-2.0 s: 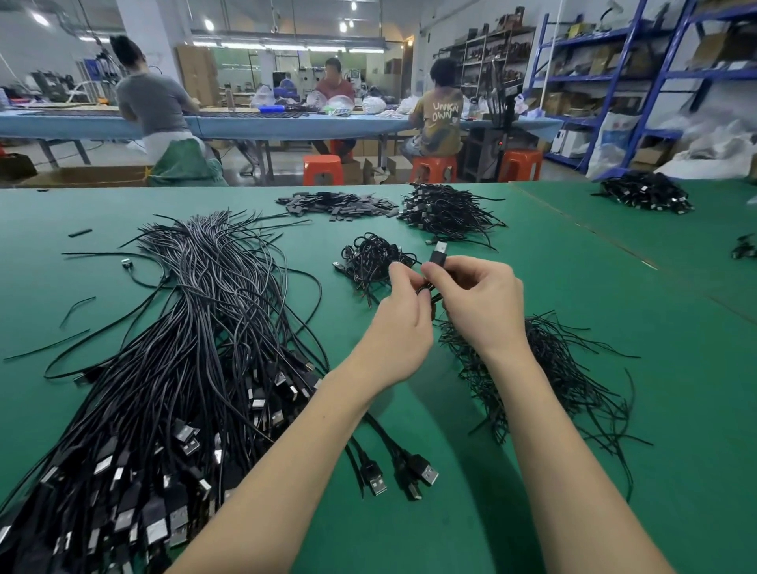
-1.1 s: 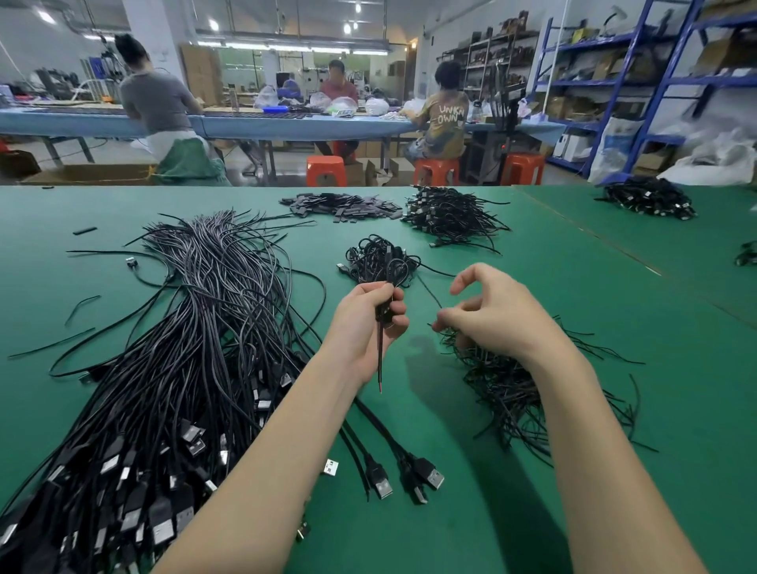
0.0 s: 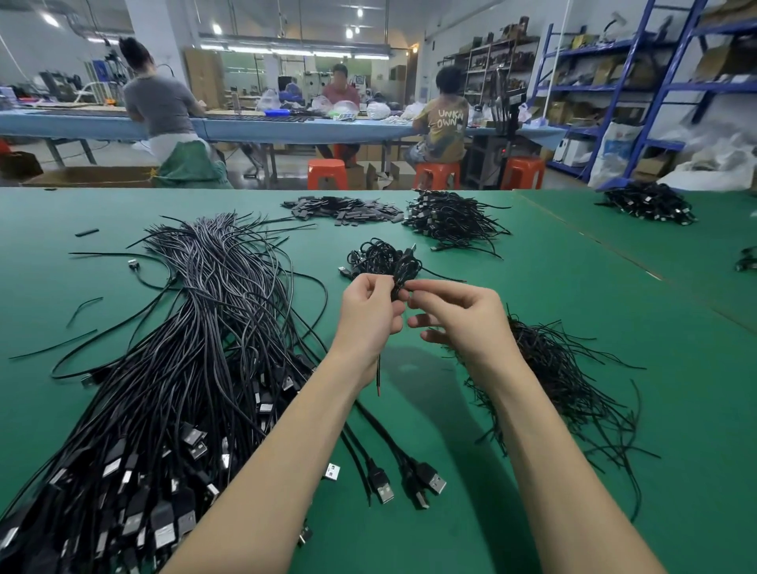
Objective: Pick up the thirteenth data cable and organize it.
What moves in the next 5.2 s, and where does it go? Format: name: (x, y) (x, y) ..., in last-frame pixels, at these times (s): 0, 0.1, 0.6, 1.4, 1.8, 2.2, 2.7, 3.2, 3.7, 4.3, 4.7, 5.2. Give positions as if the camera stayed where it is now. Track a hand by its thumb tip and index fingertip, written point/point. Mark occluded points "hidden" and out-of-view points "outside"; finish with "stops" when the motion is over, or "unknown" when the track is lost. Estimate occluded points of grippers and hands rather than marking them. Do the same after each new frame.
black USB data cable: (399, 288) (396, 288) (414, 295) (404, 297) (396, 299) (398, 295) (384, 292) (414, 277) (388, 295) (398, 285) (390, 289) (385, 287)
black twist tie: (402, 292) (402, 292) (423, 299) (414, 284) (410, 279) (409, 273) (389, 276) (415, 292) (394, 283) (405, 291) (398, 289) (393, 280)
left hand: (386, 281)/(392, 289) (387, 280)/(393, 287) (411, 286)/(412, 294) (415, 294)/(414, 287) (408, 294)/(416, 280) (412, 290)/(415, 274) (386, 275)/(392, 286) (410, 293)/(403, 270) (396, 280)/(396, 271) (407, 296)/(404, 278) (397, 287)/(395, 274) (392, 279)/(388, 268)
right hand: (416, 297)/(406, 287) (419, 300)/(412, 288) (425, 303)/(423, 285) (423, 290)/(418, 280) (414, 279)/(416, 279) (418, 272)/(411, 271) (398, 276)/(400, 277) (408, 299)/(405, 295) (397, 289)/(397, 281) (405, 296)/(412, 302) (398, 298)/(400, 292) (400, 282)/(396, 292)

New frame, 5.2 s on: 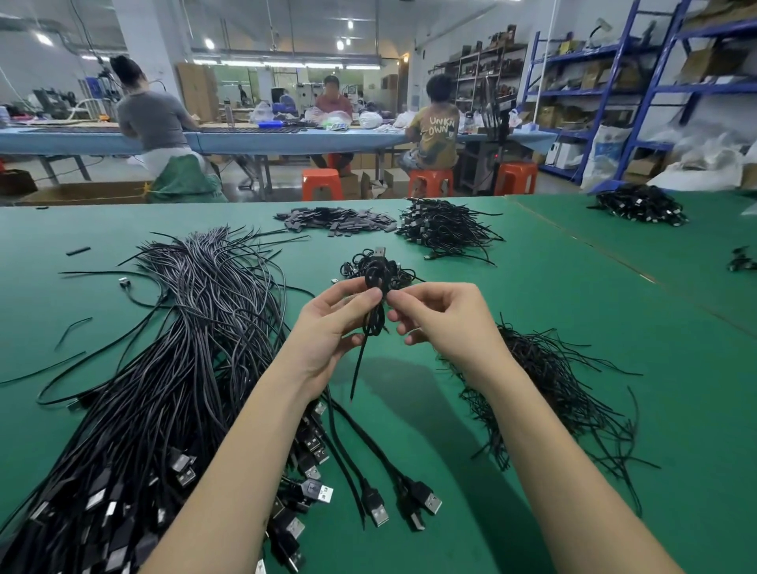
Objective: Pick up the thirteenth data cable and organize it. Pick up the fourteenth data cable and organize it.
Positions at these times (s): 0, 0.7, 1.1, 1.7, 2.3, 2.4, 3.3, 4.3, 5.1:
black USB data cable: (375, 302) (365, 303) (373, 305) (384, 303) (388, 310) (384, 307) (382, 269) hidden hidden
black twist tie: (383, 295) (377, 297) (383, 301) (391, 313) (396, 308) (389, 303) hidden hidden hidden
black USB data cable: (387, 463) (387, 463) (387, 463) (387, 463) (387, 463) (387, 463) (387, 463) (382, 426) (362, 372)
left hand: (382, 294)/(378, 282) (372, 294)/(370, 284) (380, 298)/(375, 289) (383, 316)/(383, 294) (393, 302)/(389, 299) (387, 293)/(379, 293) (387, 275)/(365, 249) (376, 313)/(385, 345) (353, 329)/(357, 339)
right hand: (391, 296)/(387, 307) (400, 310)/(390, 292) (390, 300)/(390, 312) unknown

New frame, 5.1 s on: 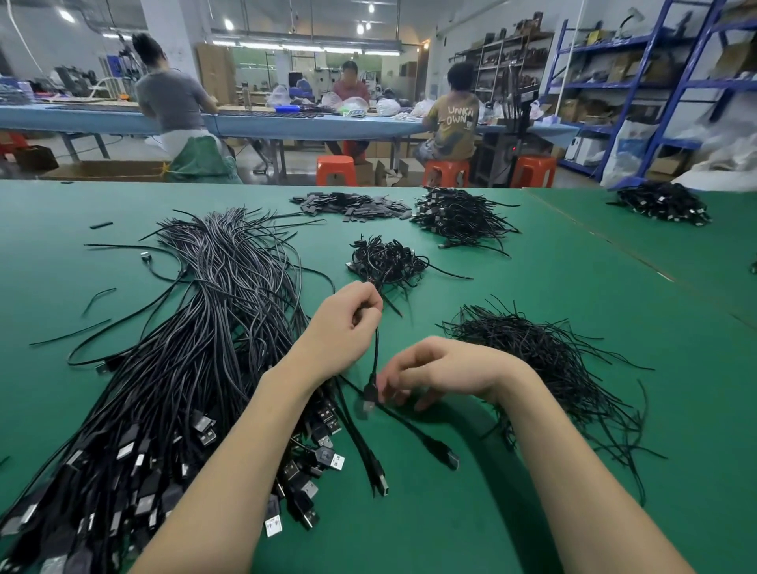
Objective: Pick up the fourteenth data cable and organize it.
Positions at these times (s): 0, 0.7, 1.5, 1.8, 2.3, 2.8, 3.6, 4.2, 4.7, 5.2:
black USB data cable: (376, 349) (387, 313) (396, 316) (396, 338) (389, 331) (423, 320) (392, 302) (390, 297) (375, 291) (403, 316)
left hand: (368, 309)/(372, 318) (387, 272)/(394, 301) (337, 271)/(326, 277) (336, 275)/(336, 264) (320, 256)/(333, 245) (398, 269)/(428, 295) (375, 246)/(424, 258) (369, 243)/(413, 254) (372, 244)/(420, 271) (409, 284)/(430, 317)
right hand: (391, 383)/(379, 392) (401, 293)/(376, 311) (406, 336)/(399, 346) (421, 363)/(408, 377) (428, 355)/(406, 368) (422, 265)/(417, 256) (408, 322)/(427, 342) (397, 317)/(391, 314) (417, 308)/(441, 307) (436, 277)/(417, 271)

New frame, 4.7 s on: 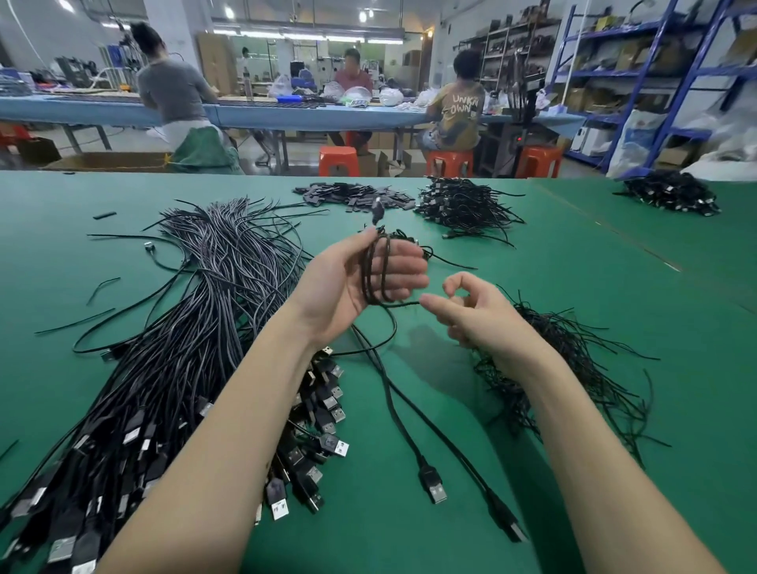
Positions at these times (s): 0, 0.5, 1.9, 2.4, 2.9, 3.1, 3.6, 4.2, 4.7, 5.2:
black USB data cable: (378, 278) (407, 304) (407, 297) (423, 272) (440, 290) (437, 299) (421, 295) (416, 292) (415, 294) (429, 286)
black twist tie: hidden hidden hidden hidden hidden hidden (465, 335) (426, 272) (416, 285) (427, 280)
left hand: (375, 230)/(424, 257) (412, 271)/(434, 305) (406, 250)/(413, 280) (423, 274)/(444, 273) (443, 289)/(456, 308) (443, 297)/(460, 311) (411, 290)/(404, 297) (412, 288)/(402, 295) (410, 287)/(404, 291) (426, 275)/(412, 293)
right hand: (421, 295)/(445, 295) (440, 264)/(421, 258) (420, 276)/(423, 274) (430, 266)/(427, 264) (437, 264)/(435, 266) (435, 272)/(432, 277) (475, 336)/(462, 335) (430, 275)/(430, 270) (427, 287)/(408, 280) (426, 293)/(431, 257)

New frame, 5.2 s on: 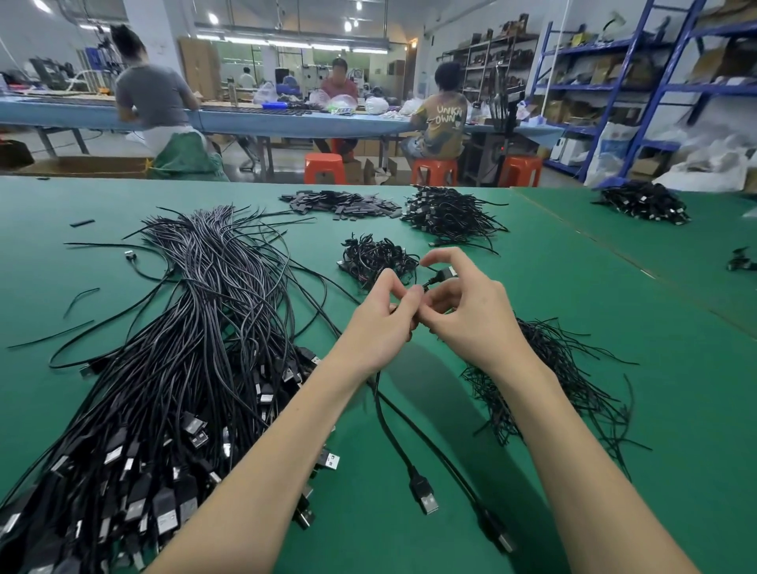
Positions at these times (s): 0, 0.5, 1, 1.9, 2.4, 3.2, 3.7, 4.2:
black USB data cable: (420, 296) (401, 290) (428, 318) (394, 309) (394, 301) (418, 292) (406, 303) (410, 304)
black twist tie: (418, 290) (409, 302) (435, 313) (416, 295) (406, 289) (424, 301) (415, 301) (417, 300)
left hand: (416, 286)/(403, 303) (390, 276)/(386, 291) (426, 301)/(413, 311) (416, 307)/(413, 306) (402, 301)/(405, 294) (420, 297)/(411, 273) (413, 300)/(409, 293) (415, 306)/(417, 293)
right hand: (417, 303)/(422, 267) (415, 300)/(437, 286) (442, 315)/(442, 295) (420, 302)/(426, 289) (408, 293)/(409, 291) (423, 305)/(415, 301) (416, 309)/(417, 295) (415, 302)/(420, 309)

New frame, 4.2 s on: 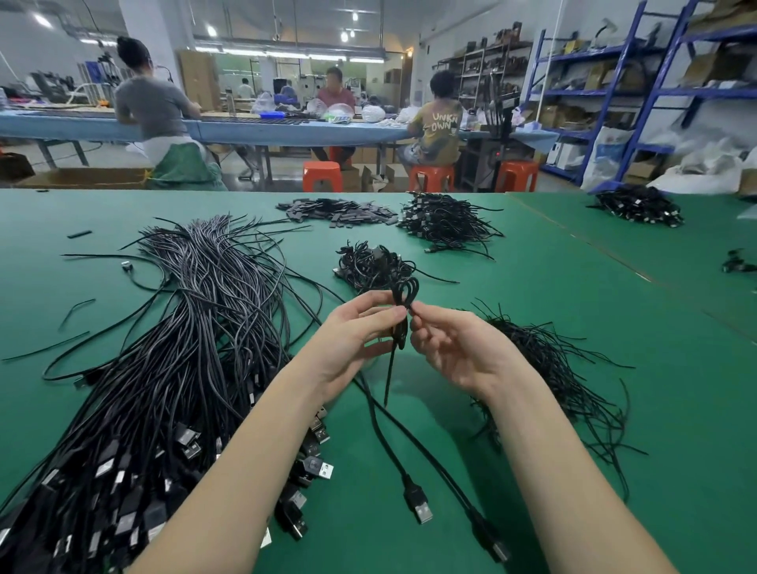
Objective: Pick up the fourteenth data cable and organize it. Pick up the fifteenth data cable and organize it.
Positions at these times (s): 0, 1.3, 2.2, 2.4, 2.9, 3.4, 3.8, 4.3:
black USB data cable: (401, 311) (386, 312) (381, 309) (382, 312) (374, 315) (386, 317) (376, 245) (381, 260)
black twist tie: (408, 308) (392, 307) (390, 303) (390, 306) (383, 311) (393, 313) hidden hidden
left hand: (406, 314)/(409, 300) (392, 309)/(394, 299) (387, 303)/(388, 294) (389, 303)/(389, 293) (380, 308)/(379, 300) (389, 311)/(386, 304) (376, 235)/(371, 236) (381, 266)/(373, 265)
right hand: (406, 309)/(411, 316) (395, 310)/(402, 322) (398, 304)/(401, 304) (392, 309)/(392, 317) (384, 319)/(391, 319) (401, 315)/(401, 333) (394, 315)/(393, 330) (384, 326)/(384, 347)

